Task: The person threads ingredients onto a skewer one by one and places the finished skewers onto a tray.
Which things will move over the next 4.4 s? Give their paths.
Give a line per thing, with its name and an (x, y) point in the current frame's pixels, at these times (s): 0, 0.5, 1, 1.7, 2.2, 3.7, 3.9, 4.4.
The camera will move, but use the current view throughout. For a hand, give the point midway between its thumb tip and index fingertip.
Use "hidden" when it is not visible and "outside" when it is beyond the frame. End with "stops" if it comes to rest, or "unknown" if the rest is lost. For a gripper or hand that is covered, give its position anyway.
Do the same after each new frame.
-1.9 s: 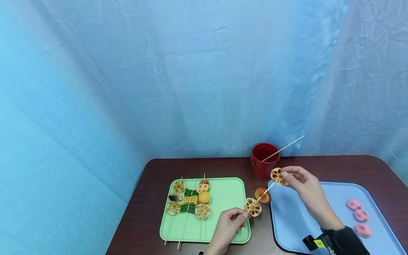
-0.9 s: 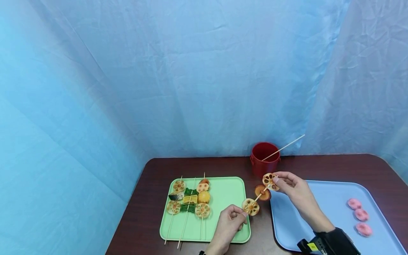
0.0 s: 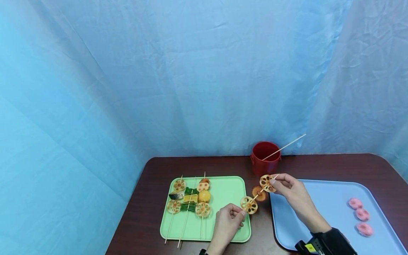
lotus root slice: (268, 183) (268, 183) (262, 179) (231, 177) (224, 182) stops
skewer with lotus root and mushroom: (257, 196) (259, 196) (253, 194) (228, 193) (222, 196) stops
left hand: (246, 212) (248, 213) (245, 213) (228, 214) (223, 214) (231, 190) stops
right hand: (271, 178) (271, 178) (269, 175) (272, 175) (270, 176) (321, 184) (323, 174) (295, 141)

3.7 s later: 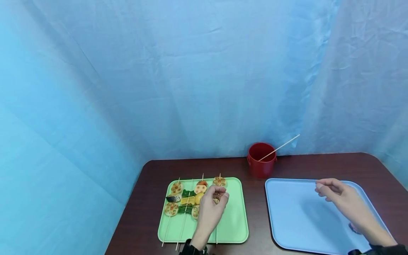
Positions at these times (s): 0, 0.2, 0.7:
right hand: (315, 183) (317, 173) (289, 141)

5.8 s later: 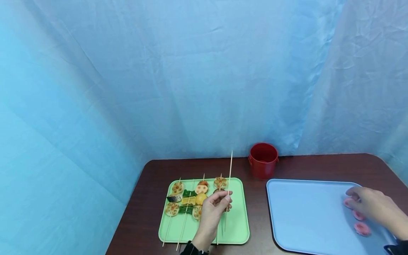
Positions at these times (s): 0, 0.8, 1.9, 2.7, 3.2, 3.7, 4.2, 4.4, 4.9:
bamboo skewer: (229, 184) (232, 187) (241, 193) (252, 202) (252, 206) (257, 212) stops
pink paw-shaped fish cake: (349, 203) (330, 192) (293, 189) (289, 185) (290, 184) (288, 182) (286, 182) (285, 183) (280, 185)
left hand: (232, 194) (233, 196) (241, 203) (248, 210) (250, 213) (253, 218) (254, 218) (253, 217) (255, 214)
right hand: (348, 203) (325, 190) (294, 186) (290, 180) (292, 180) (291, 179) (289, 180) (287, 180) (280, 181)

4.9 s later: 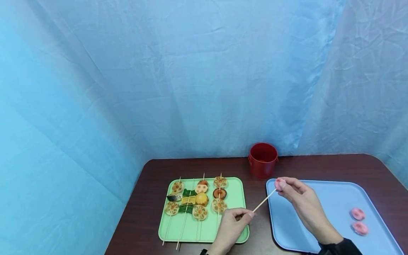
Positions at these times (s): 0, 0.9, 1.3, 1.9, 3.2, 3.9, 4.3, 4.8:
bamboo skewer: (256, 209) (259, 207) (261, 201) (262, 201) (246, 198) stops
pink paw-shaped fish cake: (280, 184) (278, 184) (263, 196) (262, 200) (246, 197) stops
pink paw-shaped fish cake: (358, 214) (358, 214) (358, 214) (358, 214) (358, 214) (358, 212) (357, 212) (347, 202)
left hand: (255, 214) (260, 213) (262, 208) (262, 209) (246, 206) stops
right hand: (280, 181) (275, 184) (263, 194) (263, 197) (354, 201) (354, 215) (352, 213) (341, 200)

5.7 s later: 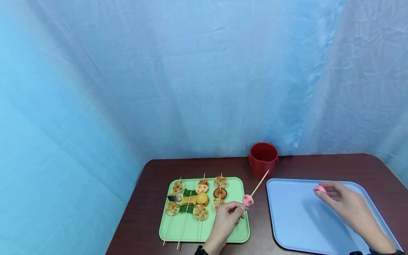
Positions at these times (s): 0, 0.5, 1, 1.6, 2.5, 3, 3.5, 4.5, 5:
bamboo skewer: (247, 201) (253, 206) (259, 210) (261, 212) (261, 206) (250, 200) (249, 199) (258, 209) (259, 210)
pink paw-shaped fish cake: (248, 200) (253, 205) (259, 210) (261, 212) (261, 205) (250, 199) (249, 199) (258, 209) (259, 210)
pink paw-shaped fish cake: (319, 189) (312, 185) (302, 184) (294, 185) (268, 196) (257, 190) (255, 190) (266, 202) (267, 203)
pink paw-shaped fish cake: (361, 227) (361, 227) (361, 227) (361, 227) (361, 227) (361, 227) (358, 223) (290, 178) (292, 178)
left hand: (248, 208) (252, 212) (256, 216) (258, 219) (259, 213) (250, 206) (248, 206) (256, 216) (258, 216)
right hand: (317, 189) (310, 183) (302, 181) (293, 182) (286, 190) (353, 212) (349, 224) (291, 175) (293, 175)

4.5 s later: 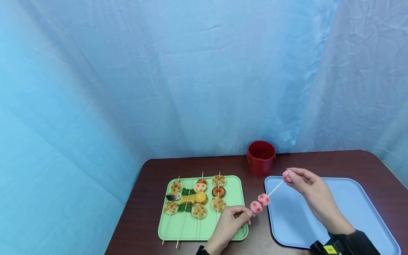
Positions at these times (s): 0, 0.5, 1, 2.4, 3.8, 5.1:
bamboo skewer: (256, 207) (258, 207) (258, 207) (256, 207) (258, 205) (232, 204)
pink paw-shaped fish cake: (256, 207) (258, 207) (258, 207) (256, 207) (258, 204) (233, 196)
pink paw-shaped fish cake: (264, 200) (265, 200) (266, 200) (263, 199) (265, 196) (233, 189)
pink paw-shaped fish cake: (288, 176) (289, 175) (288, 175) (286, 177) (278, 183) (233, 181)
left hand: (255, 214) (256, 213) (256, 214) (254, 214) (257, 211) (233, 207)
right hand: (289, 173) (290, 173) (290, 172) (288, 173) (277, 181) (277, 184)

